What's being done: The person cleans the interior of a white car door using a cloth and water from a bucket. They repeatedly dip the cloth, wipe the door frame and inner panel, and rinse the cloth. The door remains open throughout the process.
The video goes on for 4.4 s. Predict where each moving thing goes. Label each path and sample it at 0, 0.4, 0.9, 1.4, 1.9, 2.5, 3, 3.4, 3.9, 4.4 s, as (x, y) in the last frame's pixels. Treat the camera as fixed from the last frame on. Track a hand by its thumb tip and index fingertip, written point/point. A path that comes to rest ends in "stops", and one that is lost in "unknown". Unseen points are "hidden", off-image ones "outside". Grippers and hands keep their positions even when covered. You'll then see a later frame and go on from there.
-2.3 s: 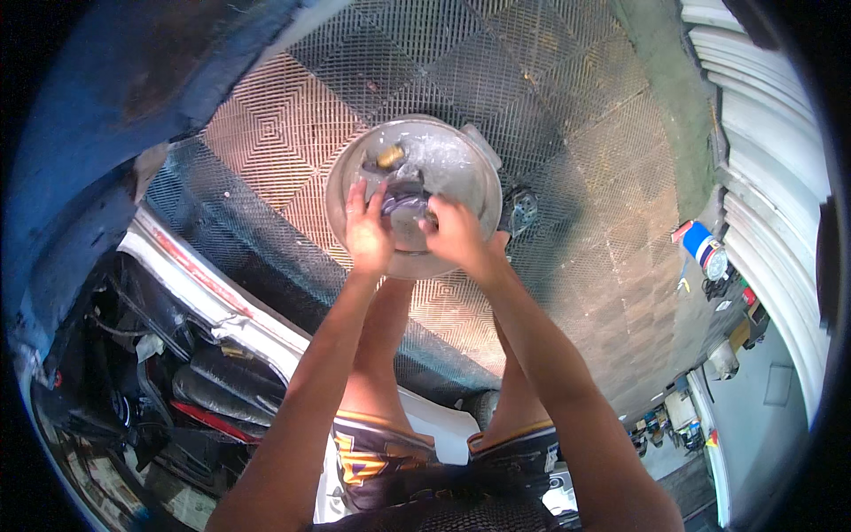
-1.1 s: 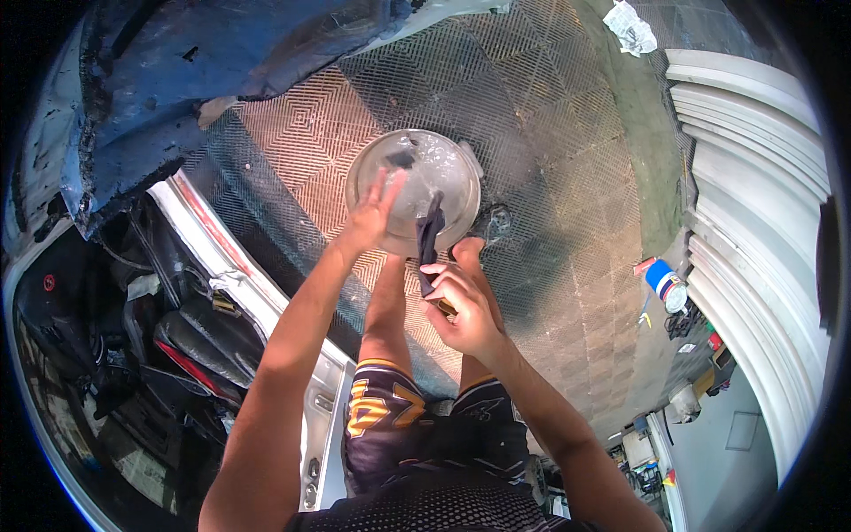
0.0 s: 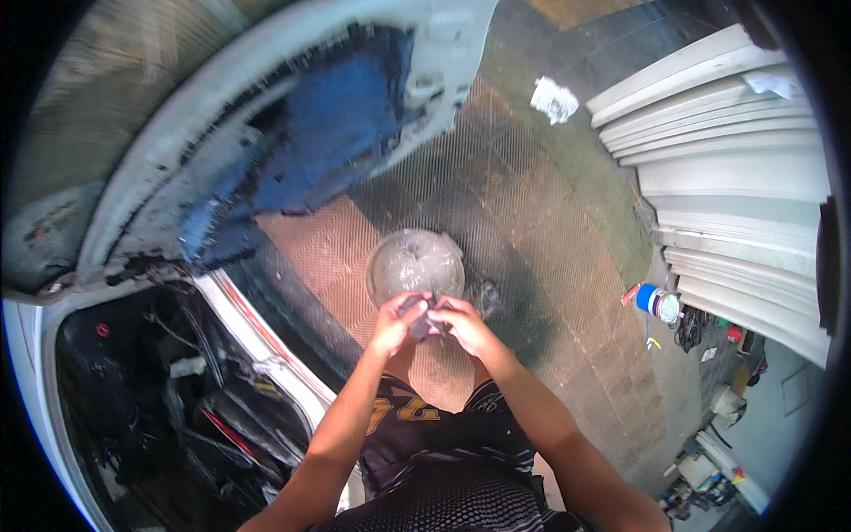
dark purple-grey cloth: (419, 317) (420, 297) (441, 302) (448, 284) (445, 252) (492, 250) (541, 263) (504, 244) (486, 247) hidden
small folded piece of sandpaper: (492, 327) (511, 319) (474, 329) (518, 275) (567, 208) (563, 227) (626, 178) (535, 182) (481, 163) (380, 136)
left hand: (425, 305)/(427, 293) (436, 298)/(425, 285) (453, 282)/(445, 254) (450, 263)/(448, 247) (464, 246)/(439, 243) (498, 235)/(490, 219) (610, 213)/(595, 189) (491, 134)/(507, 158) (471, 168)/(466, 164) (358, 136)/(379, 139)
right hand: (432, 314)/(432, 313) (509, 310)/(509, 310) (461, 318)/(459, 311) (502, 260)/(504, 255) (558, 189)/(561, 188) (566, 213)/(539, 209) (652, 151)/(614, 139) (542, 145)/(513, 156) (487, 193)/(447, 196) unknown

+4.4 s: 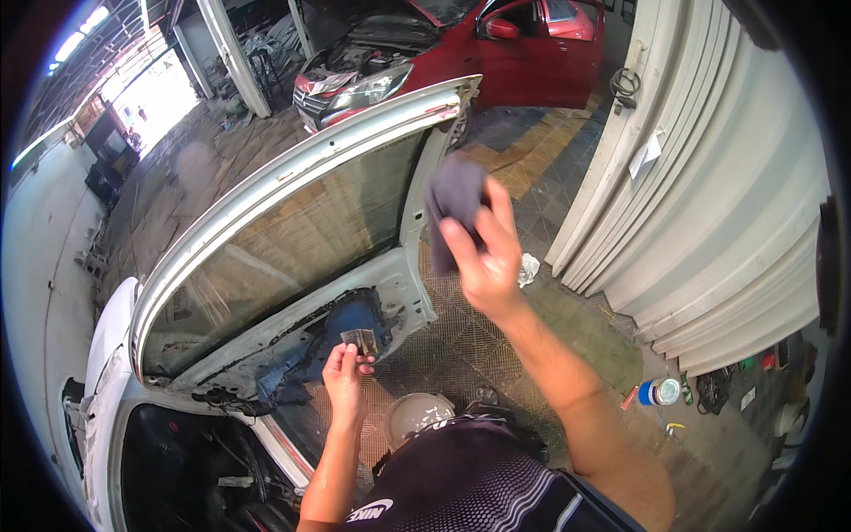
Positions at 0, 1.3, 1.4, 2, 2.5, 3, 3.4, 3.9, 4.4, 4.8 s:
dark purple-grey cloth: (455, 206) (454, 121) (451, 120) (318, 198) (192, 345) (163, 386) (382, 389) (540, 458) (562, 411) (566, 367)
small folded piece of sandpaper: (360, 343) (356, 391) (358, 391) (368, 377) (350, 433) (312, 495) (266, 440) (323, 433) (382, 421) (418, 448)
left hand: (353, 344)/(361, 344) (350, 394)/(353, 398) (352, 394)/(354, 398) (360, 382)/(365, 383) (346, 439)/(351, 434) (309, 497)/(311, 494) (263, 443)/(258, 437) (355, 414)/(354, 413) (392, 418)/(390, 416) (423, 451)/(415, 448)
right hand: (445, 223)/(450, 199) (428, 125)/(446, 113) (434, 122)/(449, 112) (306, 189)/(298, 173) (158, 326)/(147, 317) (156, 361)/(153, 357) (391, 351)/(381, 369) (546, 441)/(539, 443) (573, 405)/(577, 400) (569, 353)/(568, 352)

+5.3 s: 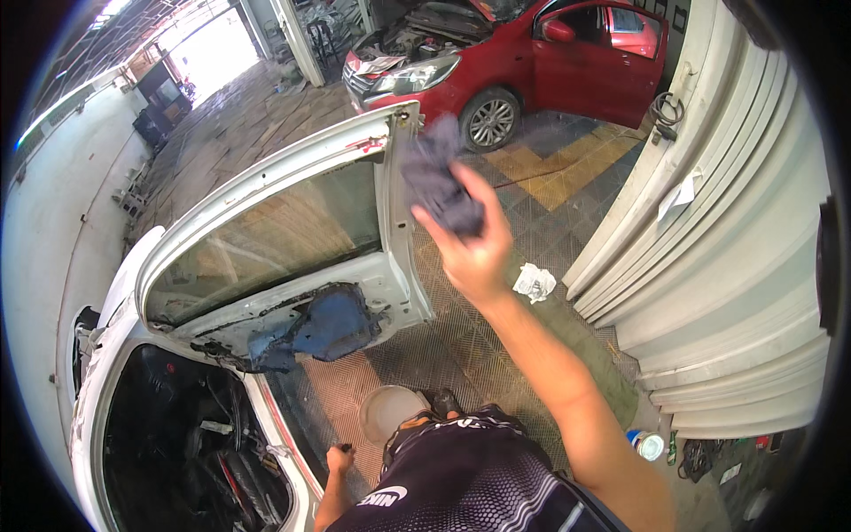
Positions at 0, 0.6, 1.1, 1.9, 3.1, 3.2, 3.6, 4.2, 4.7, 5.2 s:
dark purple-grey cloth: (440, 180) (411, 162) (405, 163) (418, 192) (406, 201) (393, 187) (396, 225) (388, 254) (420, 296) (553, 311)
small folded piece of sandpaper: (346, 450) (350, 449) (386, 420) (377, 419) (377, 425) (376, 426) (371, 426) (359, 447) (385, 450) (428, 453)
left hand: (353, 451)/(346, 448) (358, 446)/(354, 445) (392, 424)/(386, 420) (383, 420)/(378, 417) (384, 426)/(379, 423) (384, 429)/(380, 427) (376, 428)/(374, 426) (366, 445)/(361, 444) (389, 452)/(388, 447) (434, 452)/(429, 451)
right hand: (416, 216)/(447, 171) (386, 174)/(415, 136) (388, 175)/(408, 135) (403, 194)/(417, 161) (397, 209)/(404, 171) (389, 200)/(396, 159) (387, 233)/(390, 203) (386, 267)/(386, 236) (418, 305)/(414, 296) (543, 293)/(540, 305)

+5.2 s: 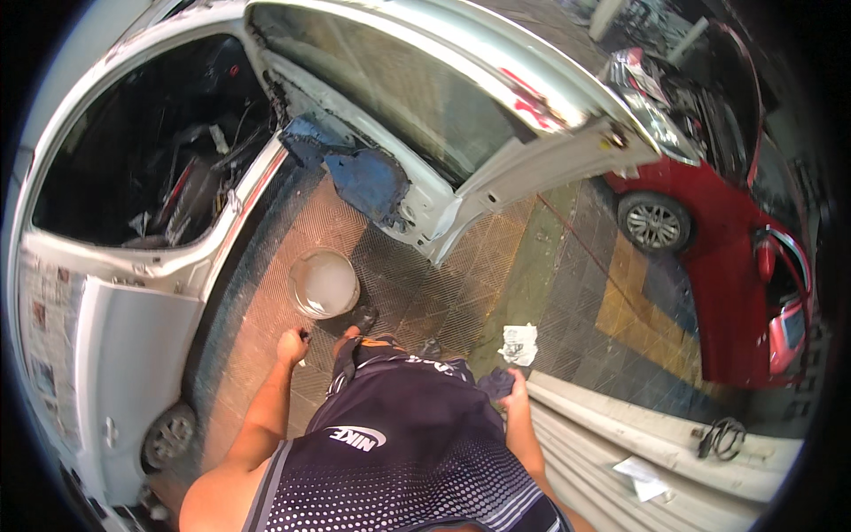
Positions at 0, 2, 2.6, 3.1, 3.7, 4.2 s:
dark purple-grey cloth: (496, 384) (510, 374) (439, 267) (539, 258) (569, 273) (567, 276)
small folded piece of sandpaper: (303, 335) (269, 262) (405, 253) (482, 216) (555, 155) (535, 163)
left hand: (306, 340)/(305, 335) (269, 259)/(266, 255) (414, 270)/(406, 238) (479, 234)/(474, 220) (541, 201)/(542, 174) (539, 193)/(538, 172)
right hand: (510, 367)/(497, 369) (502, 369)/(513, 368) (422, 248)/(426, 249) (528, 223)/(525, 231) (555, 235)/(555, 242) (552, 243)/(554, 246)

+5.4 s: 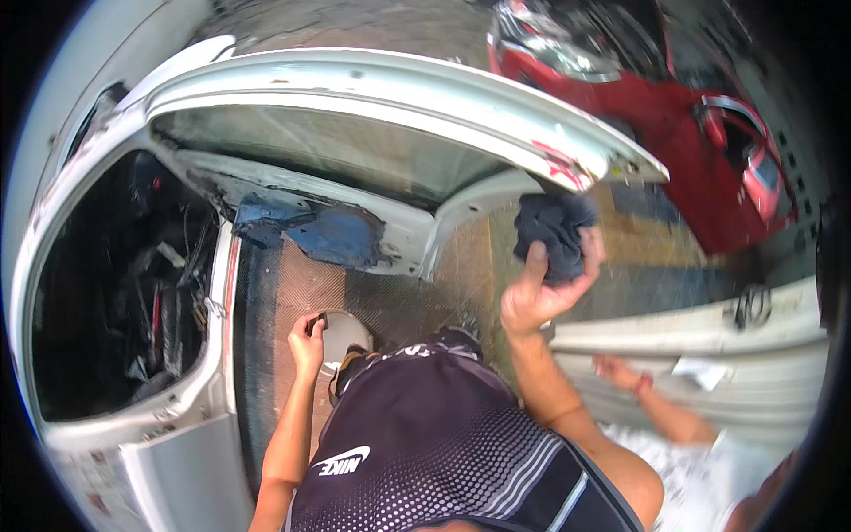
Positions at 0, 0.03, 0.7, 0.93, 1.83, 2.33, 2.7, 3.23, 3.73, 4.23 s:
dark purple-grey cloth: (553, 233) (565, 233) (465, 220) (406, 299) (511, 326) (558, 257) (566, 209) (554, 177) (552, 169) (552, 170)
small folded piece of sandpaper: (318, 322) (314, 321) (300, 320) (343, 293) (443, 257) (467, 232) (475, 223) (490, 196) (489, 207) (482, 206)
left hand: (323, 319)/(321, 314) (318, 320)/(316, 315) (306, 319)/(304, 313) (352, 298)/(350, 287) (452, 259)/(450, 250) (475, 234)/(465, 226) (482, 223)/(470, 209) (491, 211)/(483, 193) (496, 220)/(486, 206) (490, 214)/(480, 197)
right hand: (532, 235)/(566, 231) (532, 235)/(583, 238) (459, 228)/(472, 215) (416, 273)/(411, 273) (541, 283)/(530, 282) (554, 227)/(546, 207) (552, 176)/(554, 164) (536, 163)/(541, 154) (536, 154)/(544, 142) (538, 159)/(545, 146)

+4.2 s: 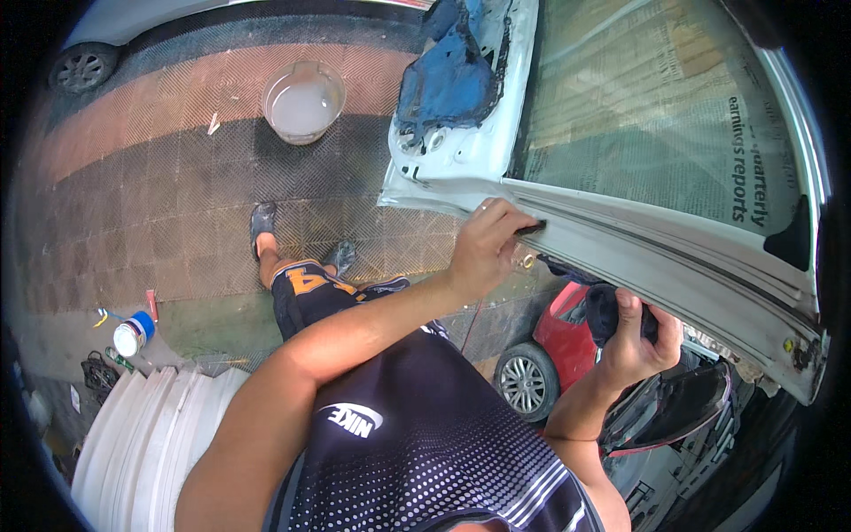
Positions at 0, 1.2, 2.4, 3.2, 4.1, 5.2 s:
small folded piece of sandpaper: (531, 227) (509, 223) (525, 235) (529, 239) (607, 269) (590, 268)
left hand: (518, 240)/(546, 222) (513, 243)/(526, 228) (524, 241)/(527, 229) (535, 246)/(535, 234) (598, 272)/(602, 259) (590, 271)/(592, 259)
right hand: (617, 286)/(636, 292) (631, 286)/(646, 286) (637, 283)/(653, 291) (639, 287)/(653, 292) (634, 285)/(652, 293) (630, 285)/(649, 291)

